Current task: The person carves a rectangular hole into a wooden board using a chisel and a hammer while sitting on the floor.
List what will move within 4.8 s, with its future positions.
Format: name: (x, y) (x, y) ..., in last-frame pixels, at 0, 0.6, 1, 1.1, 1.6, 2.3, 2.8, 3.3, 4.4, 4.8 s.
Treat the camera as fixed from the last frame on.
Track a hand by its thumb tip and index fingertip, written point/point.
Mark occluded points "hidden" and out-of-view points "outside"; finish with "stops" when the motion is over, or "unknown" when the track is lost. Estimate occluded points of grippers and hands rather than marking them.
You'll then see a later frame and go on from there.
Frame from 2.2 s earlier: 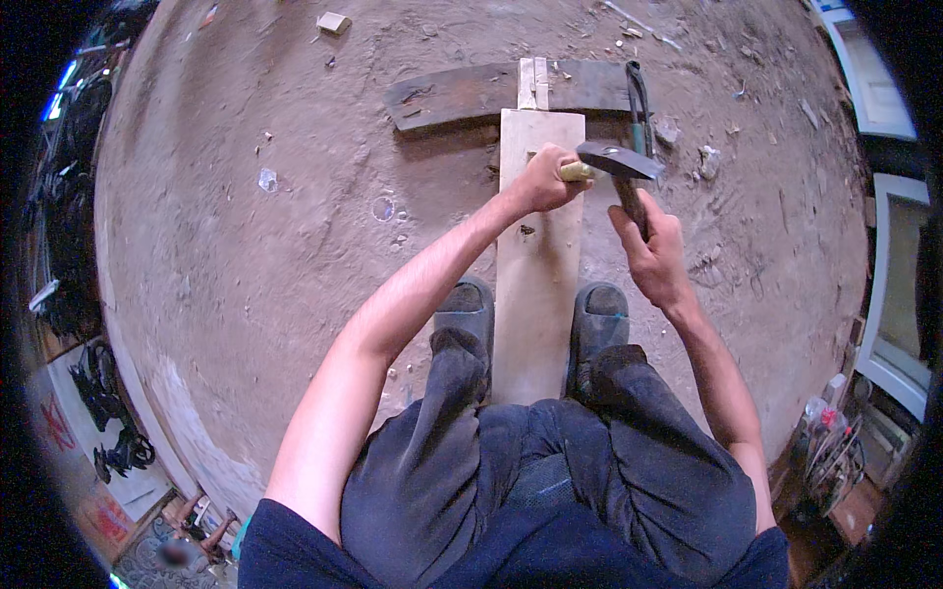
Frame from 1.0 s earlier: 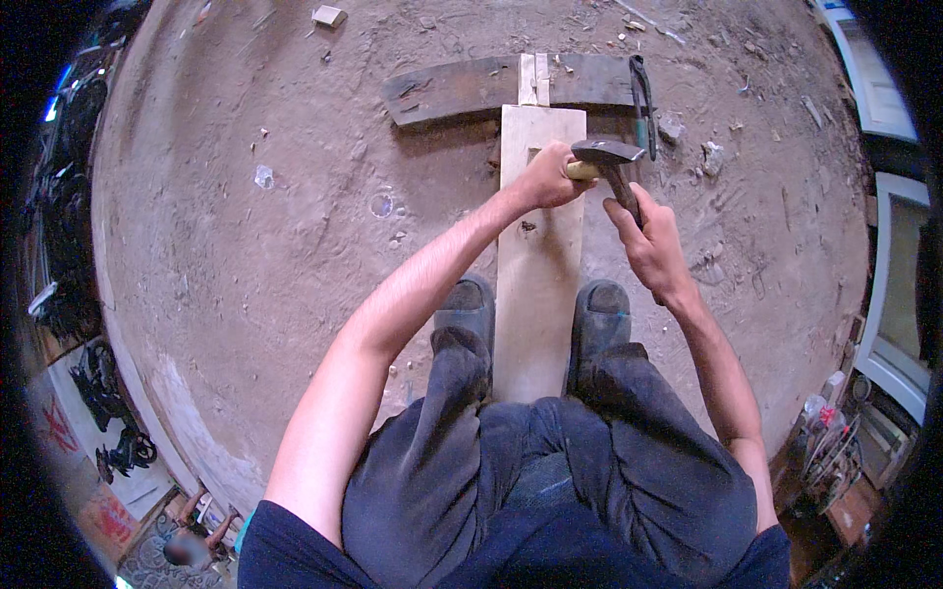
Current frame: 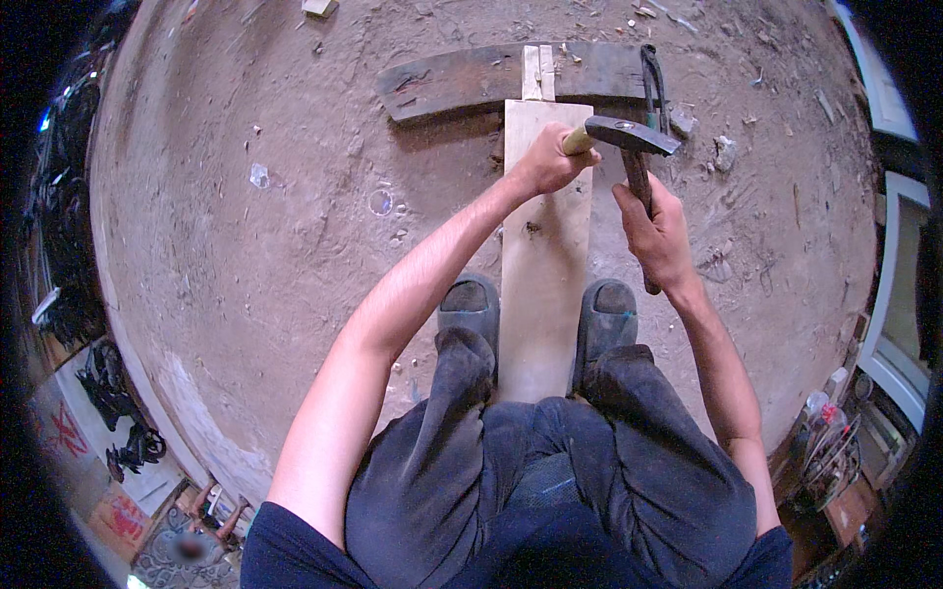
chisel with pale yellow handle: (570, 143) (569, 142) (576, 151) (588, 161) (563, 137) (573, 170) (583, 178) (589, 183) (573, 160) (564, 142)
hammer with dark wooden handle: (635, 166) (711, 198) (609, 190) (601, 218) (620, 197) (665, 202) (627, 189) (642, 217) (642, 195) (692, 217)
left hand: (598, 159)/(582, 158) (603, 158)/(577, 161) (600, 166)/(584, 166) (604, 173)/(591, 172) (589, 152)/(572, 157) (603, 183)/(591, 181) (600, 185)/(608, 178) (601, 193)/(604, 188) (601, 172)/(587, 173) (596, 157)/(578, 162)
right hand: (619, 189)/(618, 190) (677, 214)/(672, 230) (611, 219)/(623, 220) (597, 236)/(611, 233) (612, 222)/(619, 214) (647, 215)/(646, 203) (611, 198)/(610, 182) (626, 229)/(626, 217) (624, 208)/(625, 194) (661, 222)/(660, 228)

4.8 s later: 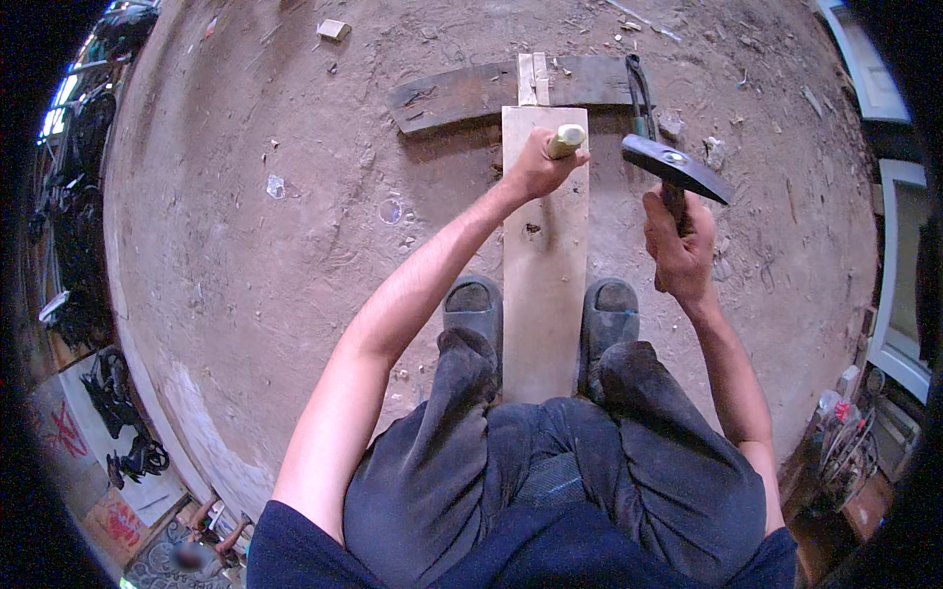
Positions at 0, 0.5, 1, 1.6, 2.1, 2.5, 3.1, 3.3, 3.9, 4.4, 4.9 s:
chisel with pale yellow handle: (558, 146) (572, 154) (549, 130) (563, 166) (566, 169) (566, 169) (566, 165) (569, 164) (570, 172) (567, 175) (573, 162)
hammer with dark wooden handle: (673, 194) (626, 176) (611, 206) (624, 186) (629, 185) (629, 186) (630, 176) (631, 175) (635, 187) (629, 194) (634, 173)
left hand: (588, 158)/(572, 164) (595, 166)/(591, 165) (575, 138)/(560, 148) (591, 175)/(579, 175) (590, 179)/(583, 177) (590, 179)/(582, 178) (594, 175)/(586, 175) (594, 173)/(584, 174) (593, 182)/(585, 180) (593, 184)/(583, 183) (596, 173)/(585, 174)
right hand: (645, 201)/(646, 208) (607, 187)/(610, 176) (601, 217)/(604, 208) (610, 198)/(610, 191) (612, 193)/(606, 187) (615, 197)/(614, 194) (617, 187)/(614, 179) (616, 185)/(610, 175) (621, 199)/(620, 192) (616, 203)/(620, 196) (615, 183)/(613, 169)

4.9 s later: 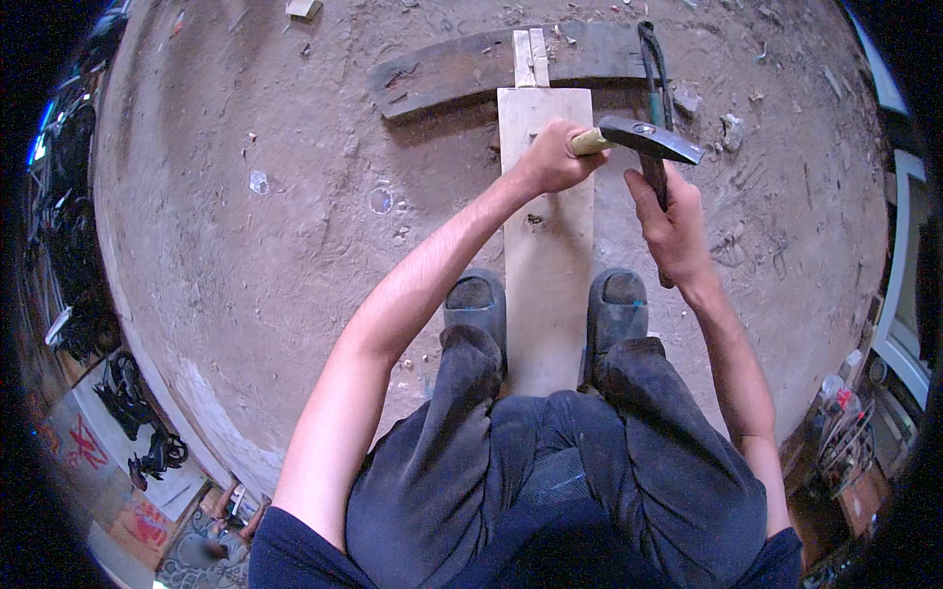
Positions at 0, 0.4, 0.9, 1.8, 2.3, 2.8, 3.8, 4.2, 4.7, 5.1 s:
chisel with pale yellow handle: (579, 144) (580, 159) (580, 175) (589, 169) (575, 152) (573, 131) (581, 172) (585, 165) (579, 167) (574, 144)
hammer with dark wooden handle: (653, 169) (654, 196) (633, 200) (644, 194) (620, 197) (618, 185) (632, 186) (641, 169) (630, 186) (647, 185)
left hand: (606, 158)/(593, 158) (604, 169)/(595, 167) (600, 183)/(599, 178) (608, 177)/(606, 171) (603, 173)/(594, 166) (599, 143)/(588, 147) (596, 179)/(597, 173) (598, 178)/(601, 169) (603, 180)/(605, 167) (604, 158)/(591, 158)
right hand: (630, 180)/(627, 162) (631, 206)/(633, 188) (627, 218)/(631, 205) (630, 211)/(632, 199) (617, 217)/(632, 219) (608, 201)/(616, 197) (623, 202)/(631, 197) (627, 182)/(624, 169) (616, 203)/(619, 190) (630, 200)/(633, 181)

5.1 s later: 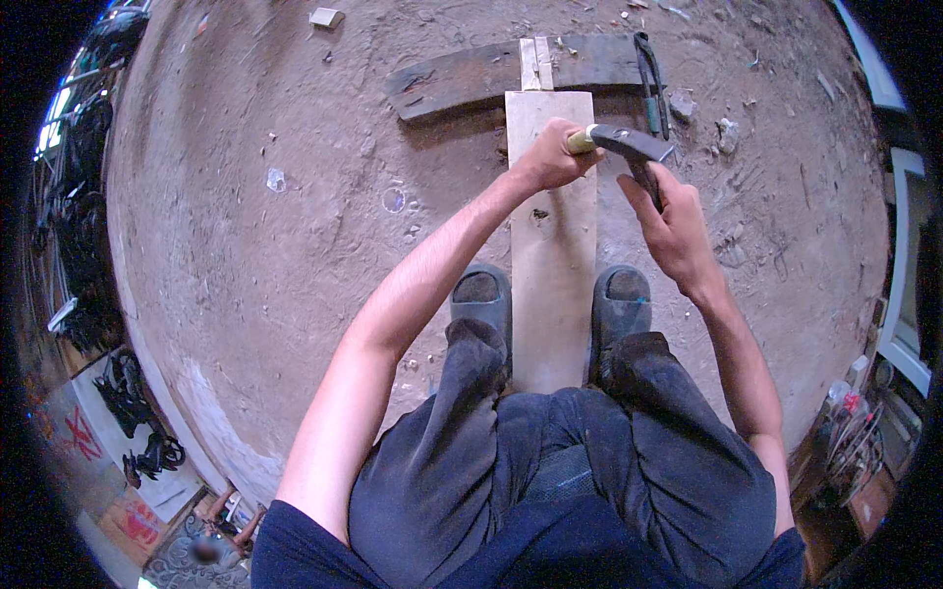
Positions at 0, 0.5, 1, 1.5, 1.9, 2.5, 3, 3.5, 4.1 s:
chisel with pale yellow handle: (576, 143) (575, 139) (578, 148) (576, 147) (574, 127) (584, 150) (582, 154) (581, 143) (590, 161)
hammer with dark wooden handle: (641, 169) (640, 161) (644, 179) (668, 169) (630, 160) (680, 186) (651, 174) (646, 155) (675, 176)
left hand: (604, 155)/(592, 156) (601, 148)/(587, 154) (602, 161)/(590, 160) (604, 157)/(589, 158) (601, 140)/(592, 140) (605, 161)/(594, 161) (602, 167)/(597, 163) (608, 151)/(592, 155) (606, 176)/(604, 167)
right hand: (626, 182)/(629, 168) (620, 170)/(622, 167) (626, 188)/(629, 186) (649, 177)/(648, 182) (617, 168)/(617, 172) (664, 197)/(648, 210) (641, 180)/(634, 183) (633, 161)/(623, 163) (660, 185)/(654, 200)

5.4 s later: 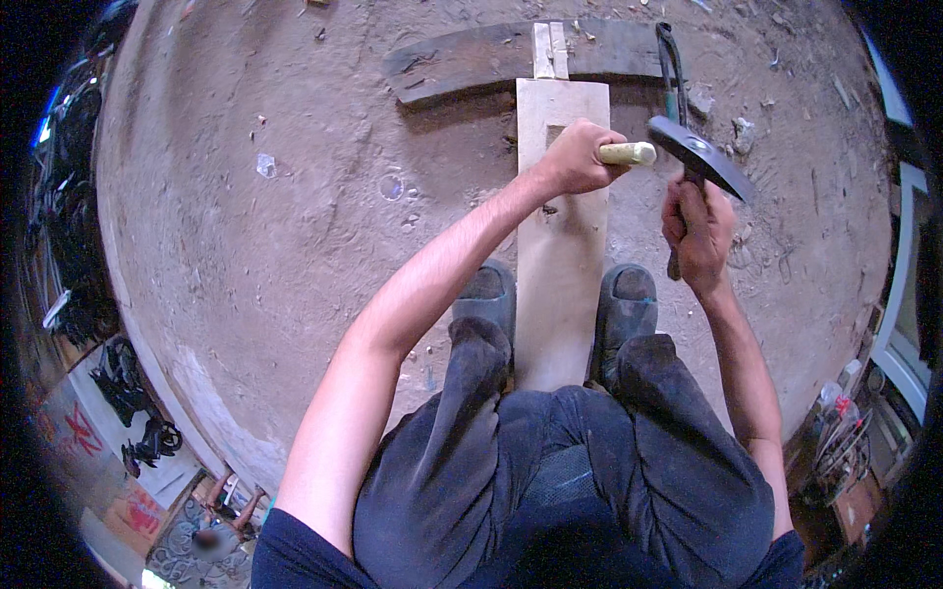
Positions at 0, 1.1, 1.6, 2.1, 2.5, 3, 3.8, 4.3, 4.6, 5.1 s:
chisel with pale yellow handle: (607, 153) (624, 158) (620, 154) (575, 95) (528, 74) (527, 101) (538, 99) (543, 100) (545, 129) (600, 220)
hammer with dark wooden handle: (694, 175) (690, 163) (674, 161) (710, 137) (704, 144) (707, 141) (727, 154) (725, 154) (722, 157) (666, 266)
left hand: (624, 170)/(619, 164) (636, 170)/(631, 163) (635, 165)/(628, 160) (603, 107)/(588, 118) (563, 74)/(557, 96) (556, 96)/(552, 110) (578, 111)/(572, 112) (574, 103)/(561, 74) (598, 127)/(584, 117) (611, 238)/(607, 223)
right hand: (693, 181)/(678, 194) (677, 173)/(669, 178) (665, 172)/(661, 172) (698, 143)/(700, 172) (693, 152)/(700, 182) (698, 146)/(702, 180) (720, 164)/(718, 192) (718, 162)/(716, 192) (713, 171)/(709, 193) (652, 272)/(664, 258)

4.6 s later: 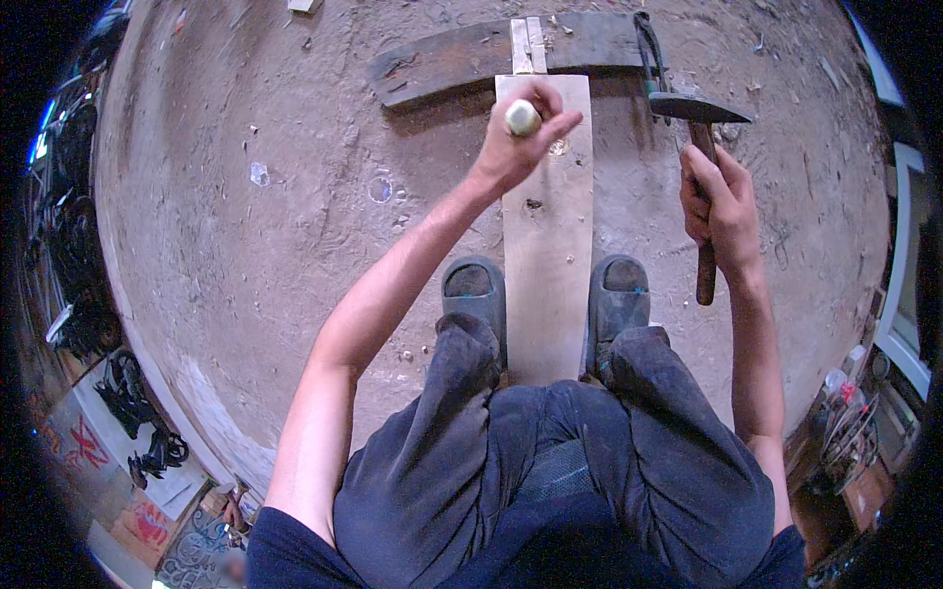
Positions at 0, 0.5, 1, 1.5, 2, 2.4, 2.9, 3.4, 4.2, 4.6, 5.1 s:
chisel with pale yellow handle: (523, 122) (583, 210) (577, 212) (578, 214) (583, 208) (581, 214) (587, 218) (583, 218) (586, 215) (587, 217) (586, 227)
hammer with dark wooden handle: (701, 137) (649, 251) (629, 273) (624, 271) (636, 288) (622, 272) (613, 281) (623, 317) (630, 308) (616, 281) (622, 311)
left hand: (576, 117)/(561, 108) (595, 228)/(590, 212) (584, 232)/(588, 218) (581, 233)/(590, 221) (585, 226)/(593, 215) (581, 231)/(590, 219) (588, 235)/(589, 220) (583, 231)/(589, 216) (590, 230)/(591, 215) (586, 231)/(590, 217) (583, 235)/(585, 221)
right hand: (692, 152)/(691, 175) (635, 258)/(646, 243) (622, 283)/(629, 260) (624, 277)/(630, 264) (629, 273)/(642, 269) (628, 280)/(638, 276) (623, 286)/(632, 280) (621, 304)/(630, 298) (625, 298)/(638, 292) (620, 278)/(633, 274) (623, 299)/(635, 294)

